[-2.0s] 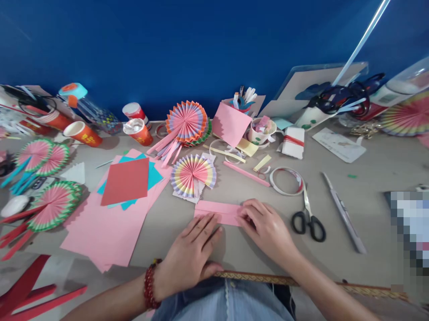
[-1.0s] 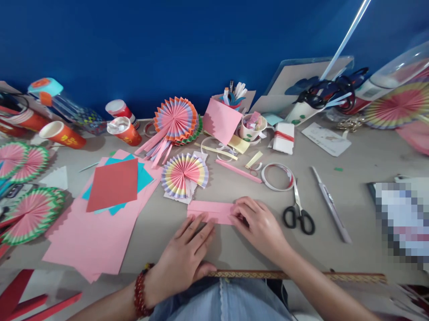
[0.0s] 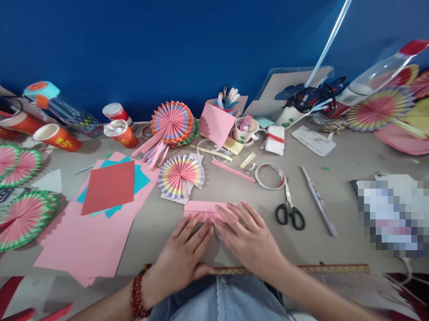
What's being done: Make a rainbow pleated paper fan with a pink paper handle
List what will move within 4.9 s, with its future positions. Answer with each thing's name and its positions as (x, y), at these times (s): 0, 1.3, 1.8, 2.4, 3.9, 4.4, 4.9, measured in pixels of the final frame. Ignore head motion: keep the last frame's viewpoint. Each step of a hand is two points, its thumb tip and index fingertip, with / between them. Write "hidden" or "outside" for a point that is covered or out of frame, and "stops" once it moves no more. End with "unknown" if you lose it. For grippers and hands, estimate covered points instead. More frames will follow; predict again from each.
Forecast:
folded pink paper strip: (210, 212) (210, 219) (211, 225) (214, 221) (209, 218) stops
left hand: (214, 273)/(214, 232) (184, 271)/(192, 238) (196, 244)/(203, 229) (197, 231)/(202, 228) (215, 273)/(215, 234) (218, 285)/(219, 236) (219, 287)/(219, 237)
right hand: (224, 231)/(214, 220) (254, 239)/(241, 230) (227, 241)/(223, 230) (232, 230)/(227, 229) (231, 221)/(231, 226) stops

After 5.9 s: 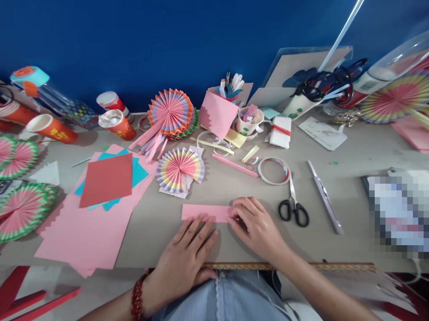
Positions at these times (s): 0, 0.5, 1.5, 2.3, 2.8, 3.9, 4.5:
folded pink paper strip: (210, 213) (209, 213) (210, 214) (209, 213) (210, 213) (208, 214) (216, 220)
left hand: (217, 281)/(218, 232) (217, 282)/(219, 231) (218, 278)/(219, 232) (217, 284)/(219, 233) (218, 285)/(220, 233) (186, 266)/(187, 226) (215, 250)/(219, 221)
right hand: (233, 216)/(232, 221) (233, 216)/(233, 220) (234, 216)/(233, 221) (229, 231)/(218, 220) (251, 238)/(238, 222) (229, 236)/(220, 219) (226, 271)/(216, 258)

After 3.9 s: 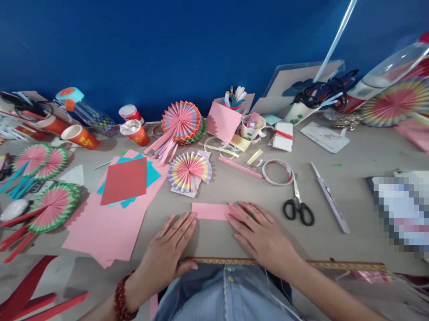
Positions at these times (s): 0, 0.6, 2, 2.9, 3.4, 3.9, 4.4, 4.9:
folded pink paper strip: (216, 212) (224, 217) (222, 223) (219, 221) stops
left hand: (196, 261)/(196, 222) (223, 245)/(227, 218) (207, 227)/(210, 231) (220, 261)/(220, 233) (223, 274)/(222, 234) (223, 275)/(224, 235) (223, 280)/(224, 235) (223, 279)/(223, 238)
right hand: (237, 232)/(227, 217) (234, 263)/(225, 251) (235, 228)/(235, 231) (237, 225)/(227, 226) (234, 226)/(223, 223) (235, 225)/(226, 226) (235, 224)/(227, 227) (238, 224)/(233, 223)

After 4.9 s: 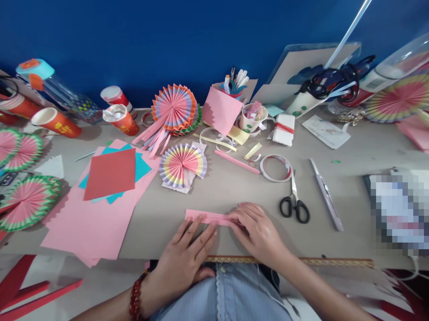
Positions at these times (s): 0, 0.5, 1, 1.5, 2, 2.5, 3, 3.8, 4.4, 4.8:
left hand: (215, 276)/(216, 234) (216, 277)/(216, 233) (216, 275)/(217, 234) (216, 274)/(218, 232) (216, 273)/(218, 233) (216, 274)/(218, 233) (201, 274)/(204, 226) (203, 277)/(210, 221) (204, 250)/(212, 222) (199, 218)/(200, 222)
right hand: (233, 222)/(228, 221) (233, 221)/(227, 219) (235, 222)/(225, 209) (248, 226)/(232, 210) (237, 237)/(226, 227) (225, 245)/(217, 223) (221, 248)/(216, 220) (216, 252)/(212, 222) (230, 227)/(228, 225) (231, 221)/(234, 224)

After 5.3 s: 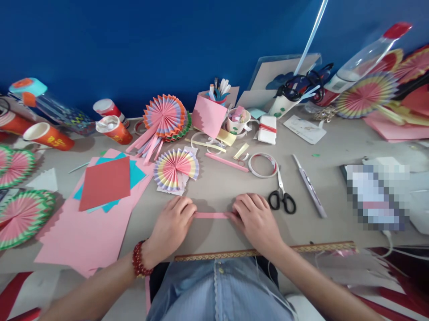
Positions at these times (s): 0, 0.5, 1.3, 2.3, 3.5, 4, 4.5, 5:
folded pink paper strip: (212, 215) (216, 218) (212, 219) (213, 216) (206, 252) (207, 287) (234, 248) (242, 236)
left hand: (193, 213)/(196, 215) (190, 216)/(196, 217) (192, 223)/(207, 211) (193, 255)/(193, 214) (200, 217)/(202, 221) (184, 227)/(180, 234) (170, 188)/(168, 199) (175, 169)/(174, 170)
right hand: (229, 209)/(235, 214) (234, 213)/(235, 217) (232, 226)/(219, 217) (234, 233)/(227, 216) (217, 215)/(222, 219) (236, 221)/(240, 225) (244, 190)/(254, 201) (256, 193)/(252, 199)

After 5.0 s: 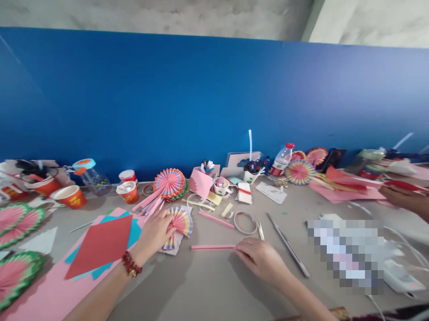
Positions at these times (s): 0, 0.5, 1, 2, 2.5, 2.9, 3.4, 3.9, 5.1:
folded pink paper strip: (214, 247) (207, 241) stops
white double-sided tape roll: (245, 222) (244, 218) (213, 238) (200, 243) (212, 251) (205, 231) (211, 230) (210, 229) (213, 231)
left hand: (173, 225)/(172, 226) (185, 226)/(184, 227) (203, 233)/(205, 228) (199, 230)/(199, 227) (206, 242)/(210, 244) (208, 240)/(203, 239) (196, 236)/(199, 233) (193, 234)/(195, 233) (191, 241)/(191, 243)
right hand: (240, 246)/(240, 254) (246, 224)/(245, 227) (230, 240)/(226, 243) (214, 244)/(214, 230) (219, 234)/(210, 226) (207, 256)/(206, 246) (211, 247)/(206, 249) (212, 246)/(206, 246) (215, 242)/(216, 246)

